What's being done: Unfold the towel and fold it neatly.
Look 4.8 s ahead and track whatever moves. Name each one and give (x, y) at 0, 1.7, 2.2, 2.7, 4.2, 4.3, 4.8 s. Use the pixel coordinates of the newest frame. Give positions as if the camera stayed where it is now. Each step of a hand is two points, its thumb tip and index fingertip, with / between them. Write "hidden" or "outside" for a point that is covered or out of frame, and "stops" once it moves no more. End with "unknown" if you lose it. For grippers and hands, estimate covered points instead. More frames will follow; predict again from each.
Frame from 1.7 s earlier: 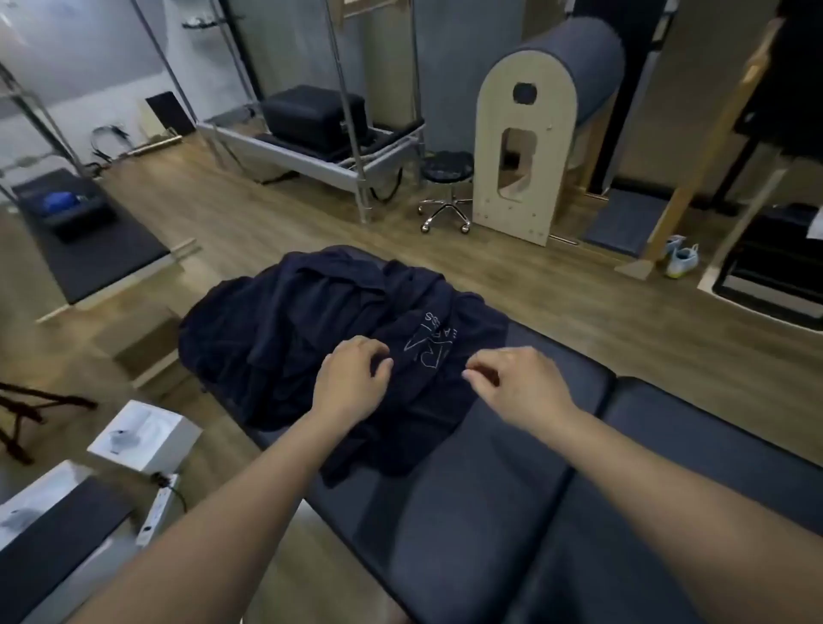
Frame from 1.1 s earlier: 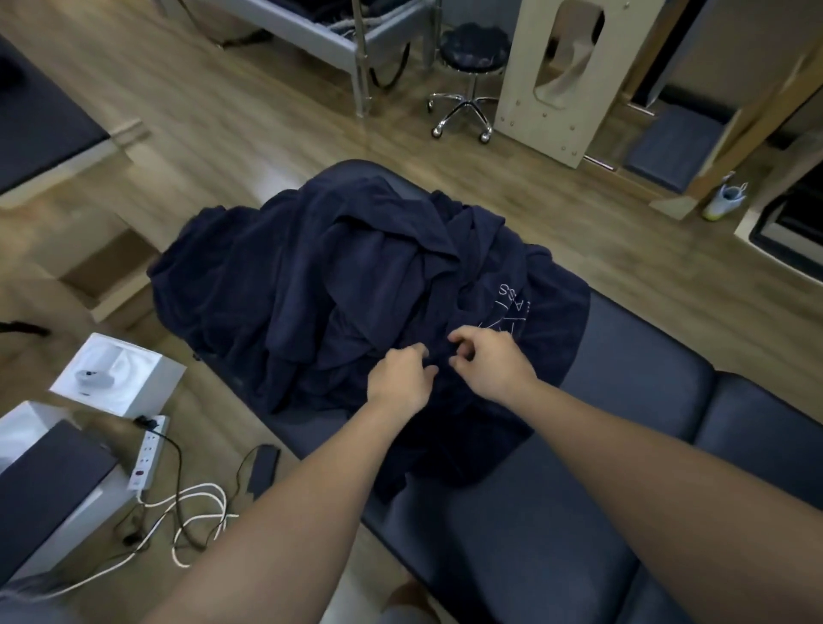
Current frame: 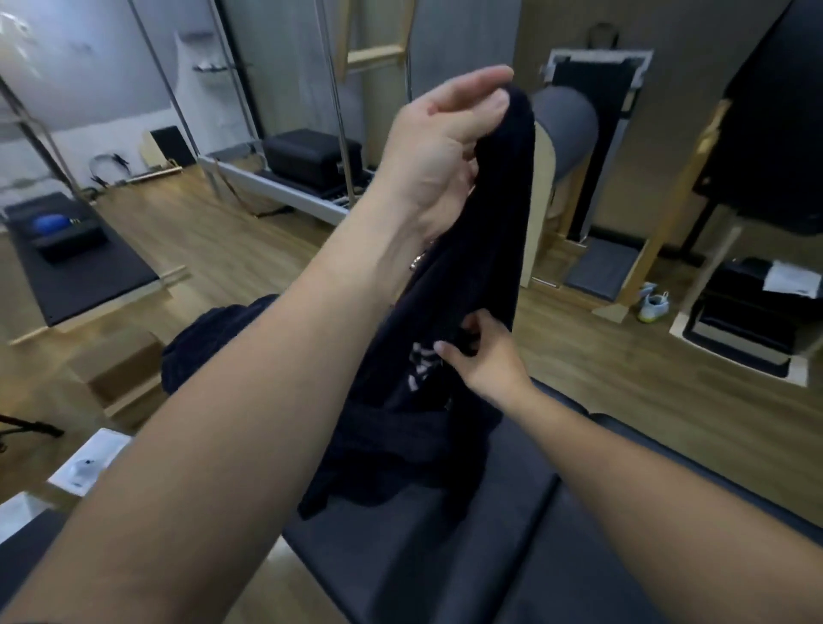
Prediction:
navy towel with white logo: (431, 341) (736, 301) hidden hidden (644, 528) (657, 527) (642, 537)

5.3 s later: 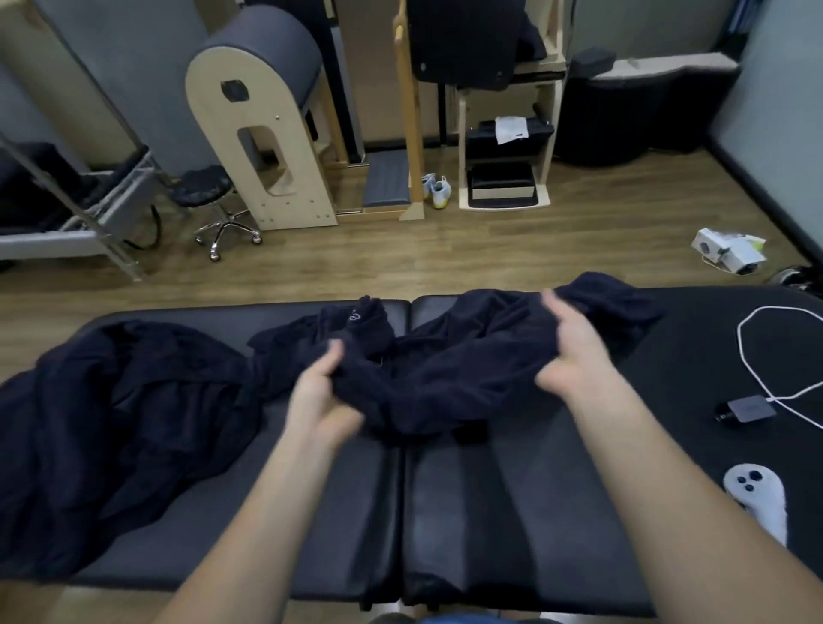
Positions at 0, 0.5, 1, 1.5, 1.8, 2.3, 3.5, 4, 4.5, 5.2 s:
navy towel with white logo: (444, 360) (443, 383) (429, 398) (430, 388) (439, 411) (444, 402) (403, 417) (390, 416) (367, 422) (391, 415)
left hand: (347, 337)/(376, 348) (431, 487)/(444, 491) (260, 451)/(266, 438) (401, 483)/(386, 522) (327, 512)/(338, 503) (375, 433)/(388, 424) (250, 448)/(255, 425) (282, 481)/(283, 469) (105, 524)/(137, 474) (386, 443)/(375, 418)
right hand: (529, 292)/(509, 305) (468, 461)/(469, 471) (601, 388)/(586, 392) (450, 480)/(441, 471) (470, 500)/(476, 505) (519, 417)/(520, 419) (411, 471)/(423, 460) (368, 418)/(362, 430) (391, 447)/(385, 449) (425, 398)/(446, 421)

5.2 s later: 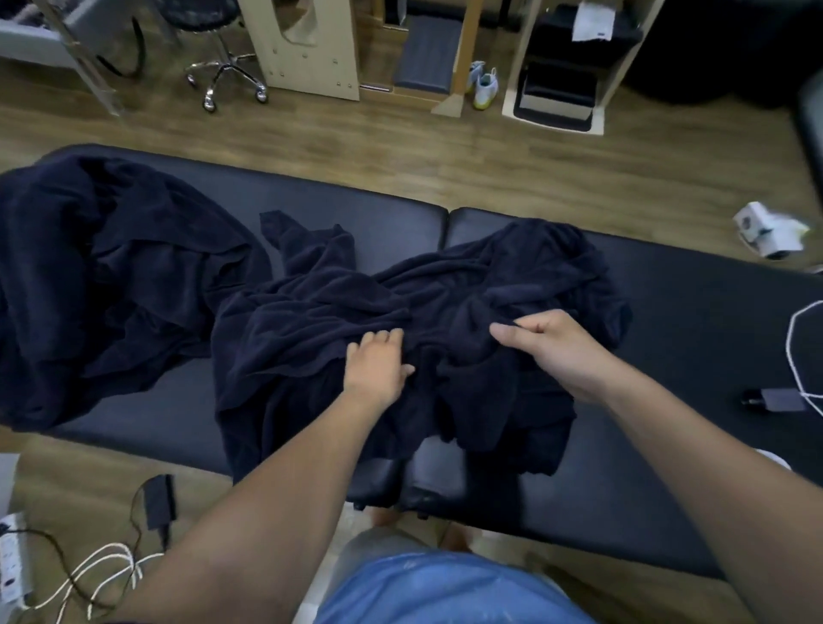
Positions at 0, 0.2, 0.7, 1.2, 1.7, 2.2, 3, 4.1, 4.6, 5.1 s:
navy towel with white logo: (424, 335) (426, 340) (417, 360) (436, 360) (443, 349) (444, 364) (480, 352) (472, 285) (426, 260) (437, 219)
left hand: (405, 361)/(396, 332) (387, 337)/(388, 339) (373, 300)/(369, 344) (423, 284)/(445, 291) (405, 341)/(417, 340) (452, 311)/(457, 322) (471, 249)/(503, 235) outside outside outside
right hand: (485, 328)/(495, 356) (484, 326)/(512, 360) (412, 283)/(416, 279) (466, 294)/(464, 286) (475, 379)/(468, 347) (454, 271)/(445, 234) (514, 241)/(519, 227) (692, 295)/(678, 293) (754, 263)/(750, 254) (695, 167)/(698, 157)

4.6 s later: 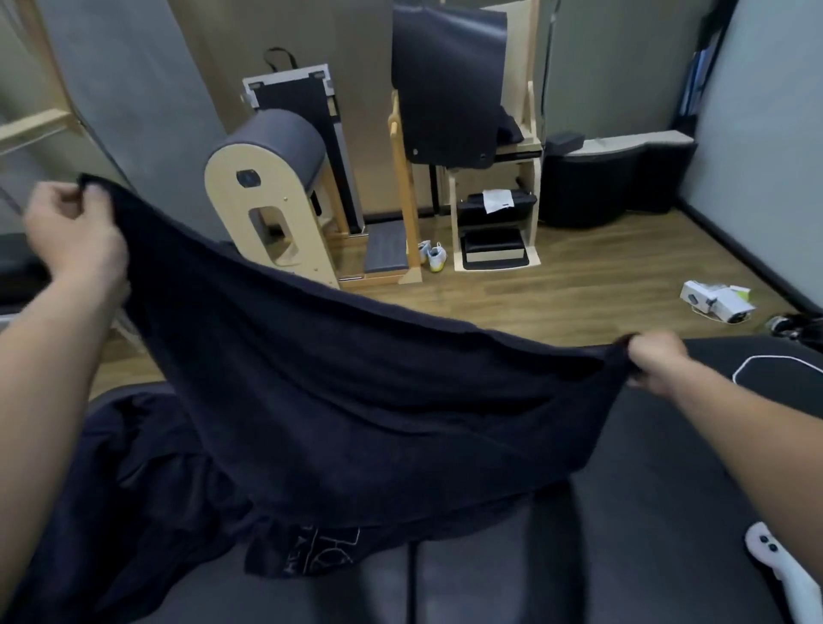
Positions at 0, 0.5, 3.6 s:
navy towel with white logo: (373, 418) (368, 389) hidden
left hand: (94, 189)/(102, 207) (170, 181)/(169, 197) unknown
right hand: (627, 355)/(624, 349) (544, 305)/(544, 298) unknown

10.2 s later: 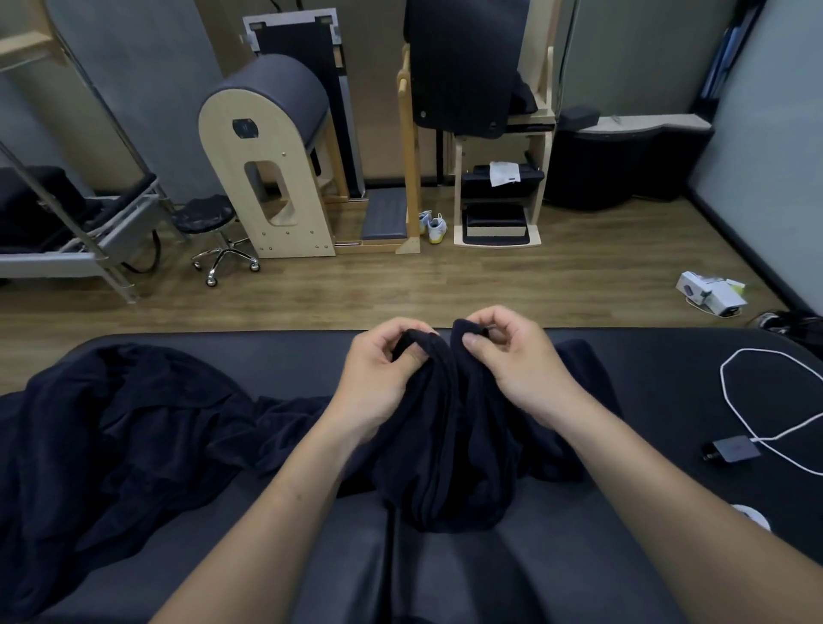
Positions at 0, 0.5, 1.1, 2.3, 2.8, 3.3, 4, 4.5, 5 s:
navy towel with white logo: (450, 437) (437, 440) (445, 434) (444, 427) (419, 272) outside outside (353, 104) (440, 20)
left hand: (429, 343)/(437, 341) (424, 355)/(414, 346) (432, 343)/(434, 345) (441, 313)/(451, 302) outside outside unknown
right hand: (466, 335)/(462, 329) (413, 366)/(417, 354) (447, 316)/(444, 331) (451, 324)/(448, 309) (528, 270)/(518, 274) outside outside outside outside

